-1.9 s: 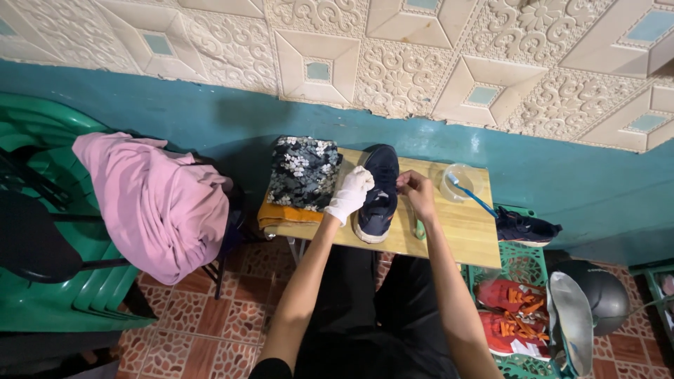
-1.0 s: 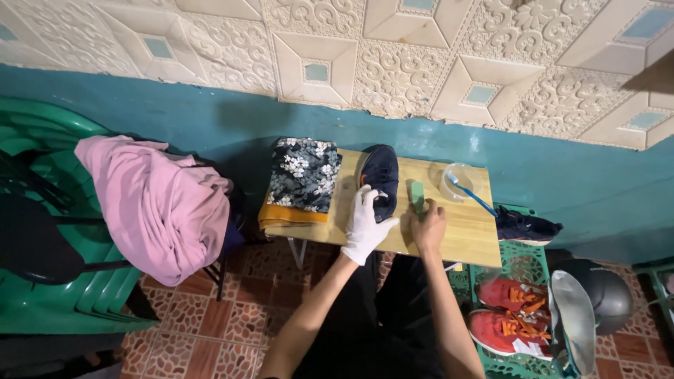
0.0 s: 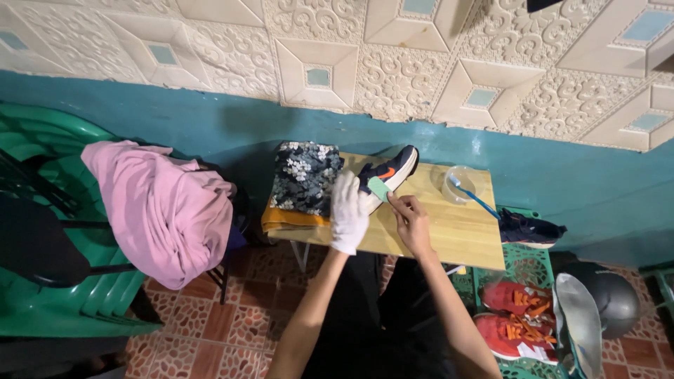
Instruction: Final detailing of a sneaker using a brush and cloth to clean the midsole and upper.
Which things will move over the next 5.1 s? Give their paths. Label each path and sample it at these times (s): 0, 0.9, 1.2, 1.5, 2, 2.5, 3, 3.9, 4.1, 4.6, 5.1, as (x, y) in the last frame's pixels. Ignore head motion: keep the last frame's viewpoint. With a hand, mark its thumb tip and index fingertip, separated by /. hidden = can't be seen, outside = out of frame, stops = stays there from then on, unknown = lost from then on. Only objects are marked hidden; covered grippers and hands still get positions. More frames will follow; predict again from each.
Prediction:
navy sneaker with orange swoosh: (385, 182) (388, 186) (388, 183) (387, 183) (393, 195) (396, 196) stops
green shoe brush: (388, 197) (426, 173) (418, 187) (428, 172) (438, 192) (392, 209) (396, 207) (404, 205) (398, 206) (390, 209) (399, 206)
left hand: (362, 193)/(358, 176) (392, 214)/(369, 185) (391, 212)/(366, 184) (392, 214)/(369, 187) (383, 225)/(375, 185) (391, 223)/(366, 183) (389, 218)/(366, 182) (390, 221)/(371, 187) stops
right hand: (393, 208)/(387, 194) (434, 187)/(425, 173) (428, 203)/(419, 194) (432, 187)/(426, 173) (436, 210)/(447, 197) (398, 228)/(401, 213) (402, 226)/(405, 213) (408, 226)/(413, 213) (404, 227)/(407, 214) (396, 229)/(400, 215) (406, 228)/(408, 214)

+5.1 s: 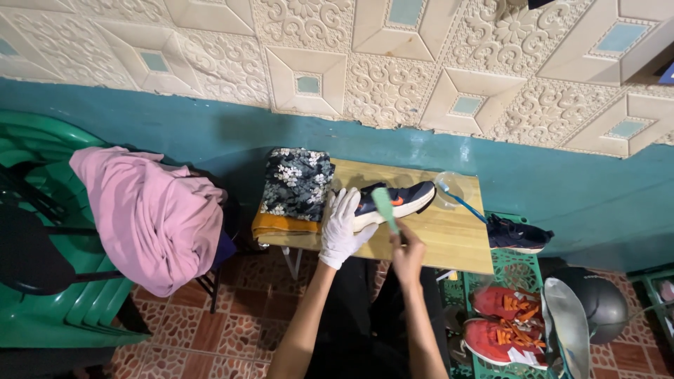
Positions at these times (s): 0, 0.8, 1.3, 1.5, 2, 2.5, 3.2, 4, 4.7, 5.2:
green shoe brush: (388, 212) (385, 211) (403, 206) (386, 210) (382, 212) (390, 211) (414, 212) (390, 214) (411, 211) (400, 217)
right hand: (394, 233)/(396, 219) (392, 232)/(394, 219) (405, 227)/(409, 214) (391, 231)/(395, 219) (389, 234)/(391, 221) (397, 233)/(399, 221) (414, 231)/(418, 220) (392, 237)/(393, 224) (412, 231)/(417, 220) (404, 237)/(408, 224)

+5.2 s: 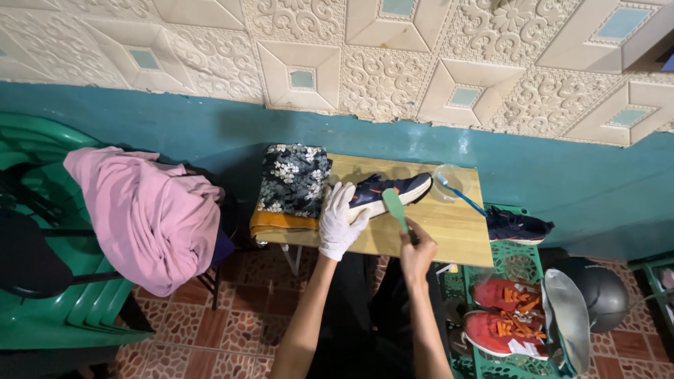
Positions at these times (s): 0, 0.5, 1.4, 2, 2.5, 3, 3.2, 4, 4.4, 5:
green shoe brush: (398, 212) (383, 215) (428, 185) (418, 191) (390, 207) (376, 218) (368, 222) (371, 218) (379, 218) (394, 212)
left hand: (370, 212)/(354, 186) (360, 202)/(350, 182) (358, 202)/(349, 182) (358, 204)/(349, 184) (371, 212)/(349, 186) (370, 220)/(352, 187) (366, 224)/(352, 187) (368, 221)/(352, 187) stops
right hand: (403, 232)/(406, 218) (389, 234)/(390, 221) (432, 200)/(433, 190) (419, 208)/(420, 197) (400, 223)/(399, 209) (386, 237)/(385, 223) (378, 240)/(378, 227) (382, 236)/(382, 223) (389, 236)/(390, 224) (401, 231)/(402, 218)

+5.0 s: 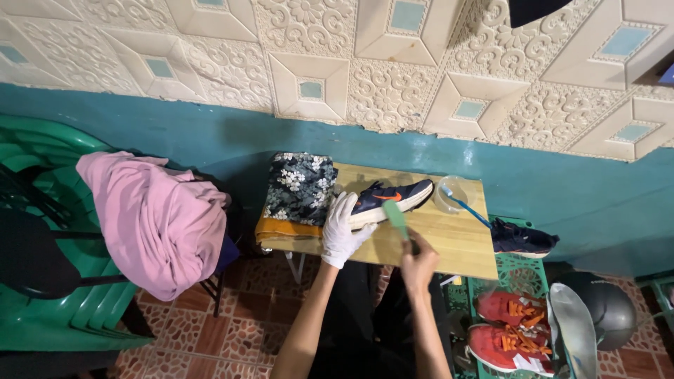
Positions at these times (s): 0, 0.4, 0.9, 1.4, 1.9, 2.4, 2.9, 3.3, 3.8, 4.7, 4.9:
green shoe brush: (398, 221) (396, 222) (412, 215) (431, 204) (438, 201) (437, 199) (436, 200) (421, 211) (418, 213) (425, 206) (422, 209)
left hand: (375, 225)/(356, 195) (363, 217)/(355, 195) stops
right hand: (405, 240)/(406, 228) (404, 240)/(405, 229) (415, 232)/(418, 221) (433, 222)/(435, 213) (440, 217)/(443, 209) (439, 216)/(442, 208) (437, 217)/(440, 208) (424, 229)/(427, 220) (422, 232)/(425, 223) (426, 224)/(428, 215) (426, 225)/(429, 217)

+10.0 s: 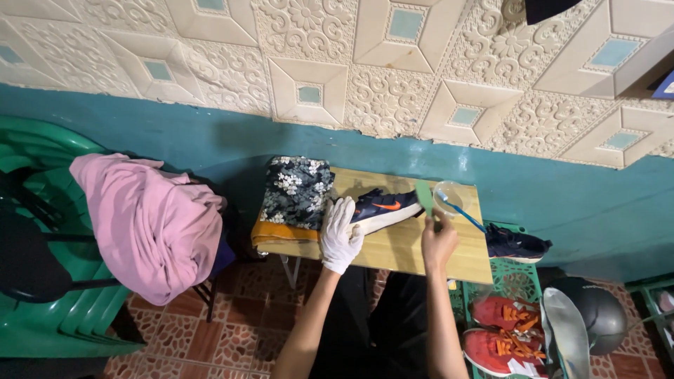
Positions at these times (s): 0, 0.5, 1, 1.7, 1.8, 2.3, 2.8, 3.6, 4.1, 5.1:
green shoe brush: (428, 203) (427, 202) (425, 204) (422, 205) (413, 211) (413, 209) (415, 207) (427, 198) stops
right hand: (429, 218)/(432, 210) (428, 218)/(431, 210) (428, 220)/(430, 212) (422, 223)/(426, 215) (414, 230)/(418, 220) (414, 226)/(417, 217) (417, 224)/(420, 216) (428, 214)/(431, 206) stops

